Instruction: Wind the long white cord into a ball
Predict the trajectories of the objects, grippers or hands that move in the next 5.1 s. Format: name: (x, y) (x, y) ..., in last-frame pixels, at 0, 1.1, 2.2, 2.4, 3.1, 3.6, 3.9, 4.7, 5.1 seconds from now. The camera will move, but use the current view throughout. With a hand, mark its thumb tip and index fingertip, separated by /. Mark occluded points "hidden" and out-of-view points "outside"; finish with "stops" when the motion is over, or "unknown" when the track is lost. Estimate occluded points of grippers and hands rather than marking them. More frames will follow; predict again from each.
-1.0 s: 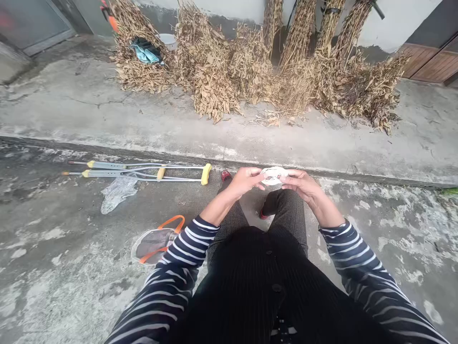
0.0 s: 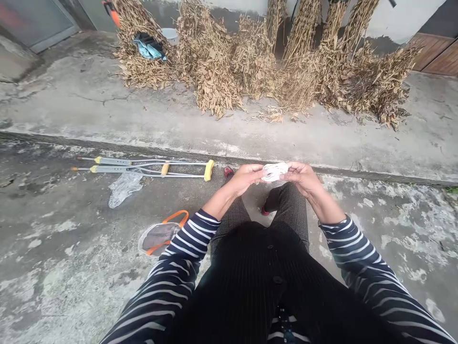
long white cord bundle: (275, 172) (278, 167) (282, 156) (270, 179) (284, 154) (273, 172) (280, 163) stops
left hand: (270, 173)/(273, 171) (270, 164)/(273, 164) (275, 170)/(274, 176) (266, 158)/(267, 161) (277, 162)/(272, 168) (271, 155)/(266, 161) (269, 170)/(271, 173) (278, 171)/(278, 176) (277, 185)/(276, 189)
right hand: (278, 179)/(280, 169) (285, 165)/(285, 162) (280, 157)/(286, 155) (278, 181)/(279, 176) (294, 160)/(293, 156) (281, 178)/(283, 172) (290, 166)/(290, 161) (280, 163)/(284, 158) (284, 162)/(281, 160)

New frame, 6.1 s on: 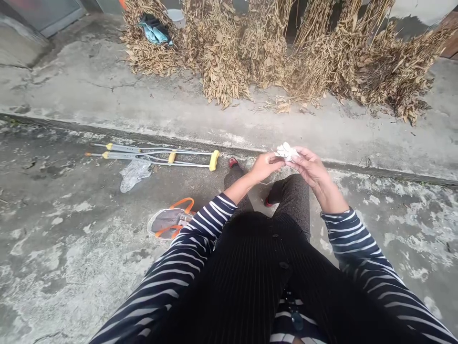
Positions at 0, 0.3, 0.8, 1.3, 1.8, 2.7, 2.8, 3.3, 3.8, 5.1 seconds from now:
long white cord bundle: (286, 153) (293, 143) (358, 98) (417, 56) (295, 145) (292, 158) (291, 159) (296, 150) (276, 139) (290, 140)
left hand: (287, 164)/(287, 158) (288, 169)/(287, 170) (260, 155)/(260, 158) (271, 134)/(270, 140) (262, 187)/(265, 190) (290, 158)/(286, 167) (291, 150)/(287, 159) (278, 158)/(280, 156) unknown
right hand: (290, 157)/(290, 151) (294, 149)/(299, 143) unknown

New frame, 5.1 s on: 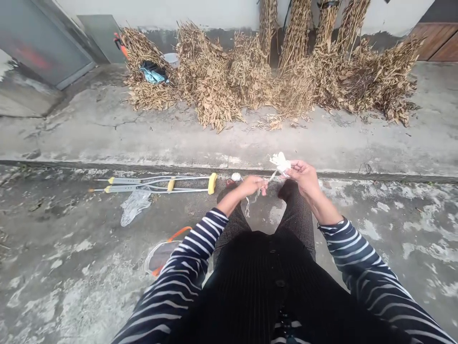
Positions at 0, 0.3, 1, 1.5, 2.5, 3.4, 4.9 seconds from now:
long white cord bundle: (280, 162) (273, 178) (277, 164) (284, 163) (271, 176) (272, 152) (280, 166)
left hand: (271, 182)/(266, 190) (267, 184)/(264, 195) (280, 171)/(279, 161) (270, 186)/(268, 192) (268, 174)/(261, 182) (270, 165)/(267, 174) (270, 189)/(266, 196)
right hand: (281, 171)/(285, 165) (283, 179)/(280, 177) (276, 173)/(284, 165) (293, 165)/(289, 164) (279, 177)/(271, 177) (271, 160)/(274, 151) (286, 169)/(282, 161)

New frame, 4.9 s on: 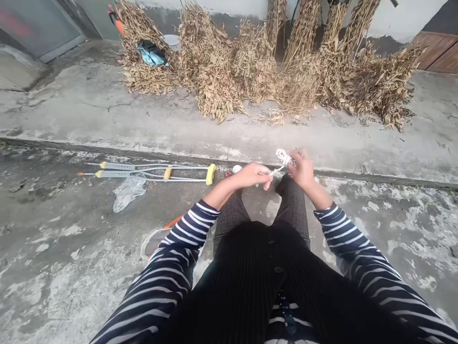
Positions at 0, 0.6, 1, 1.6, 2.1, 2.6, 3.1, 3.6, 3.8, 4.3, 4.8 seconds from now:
long white cord bundle: (283, 159) (278, 171) (267, 177) (274, 180) (288, 162) (293, 151) (352, 131) (297, 156) (296, 159) (283, 161) (291, 159)
left hand: (274, 180)/(269, 187) (273, 170)/(275, 176) (272, 187)/(270, 186) (273, 186)/(270, 192) (270, 186)/(271, 184) (269, 173)/(270, 167) (274, 153)/(273, 160) (298, 156)/(302, 141) (296, 161)/(298, 152) (277, 141)/(267, 155) (264, 160)/(252, 164)
right hand: (288, 163)/(285, 155) (281, 176)/(282, 165) (273, 184)/(267, 173) (272, 185)/(273, 175) (285, 166)/(289, 159) (295, 154)/(292, 152) (352, 138)/(348, 128) (300, 158)/(299, 156) (299, 163)/(297, 159) (287, 170)/(289, 160) (299, 164)/(296, 157)

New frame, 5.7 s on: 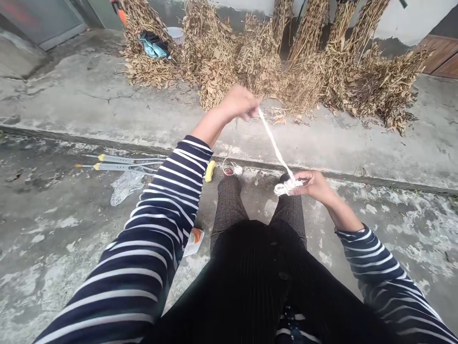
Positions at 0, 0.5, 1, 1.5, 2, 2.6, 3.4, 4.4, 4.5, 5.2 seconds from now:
long white cord bundle: (288, 185) (284, 180) (302, 176) (305, 176) (296, 175) (288, 166) (311, 131) (309, 115) (309, 114) (299, 120)
left hand: (261, 100)/(259, 104) (285, 176)/(288, 171) (285, 144)/(275, 160) (296, 160)/(299, 159) (288, 175)/(294, 167) (276, 160)/(280, 164) (279, 196)/(281, 204) (286, 159)/(285, 162) (283, 163)/(282, 165) (279, 184)/(275, 191)
right hand: (288, 194)/(289, 185) (288, 185)/(285, 176) (308, 185)/(302, 171) (312, 186)/(309, 174) (301, 183)/(300, 173) (288, 178)/(296, 165) (307, 134)/(318, 132) (306, 121)/(320, 115) (305, 120)/(320, 113) (298, 123)/(302, 124)

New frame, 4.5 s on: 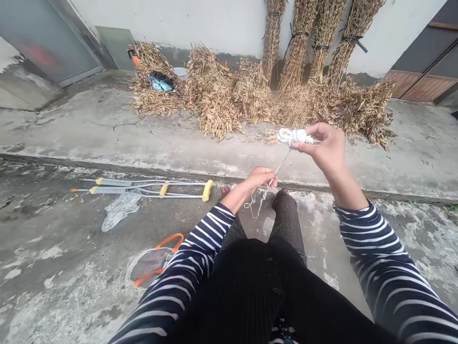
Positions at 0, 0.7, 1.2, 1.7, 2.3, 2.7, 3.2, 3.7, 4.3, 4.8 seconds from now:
long white cord bundle: (294, 137) (286, 142) (271, 188) (279, 176) (282, 154) (276, 166) (270, 200) (276, 184) (290, 177) (412, 130)
left hand: (276, 179)/(276, 181) (273, 199)/(269, 206) (253, 138)/(263, 137) (251, 174)/(251, 174) (276, 180)/(275, 183) (268, 188)/(266, 193) (254, 142)/(258, 145) (274, 188)/(278, 179) (271, 186)/(271, 189) (247, 191)/(248, 191)
right hand: (291, 142)/(303, 136) (286, 144)/(289, 145) (279, 189)/(274, 188) (281, 184)/(282, 166) (279, 162)/(285, 153) (283, 166)/(277, 163) (273, 204)/(272, 193) (279, 191)/(278, 176) (290, 185)/(289, 171) (390, 143)/(404, 122)

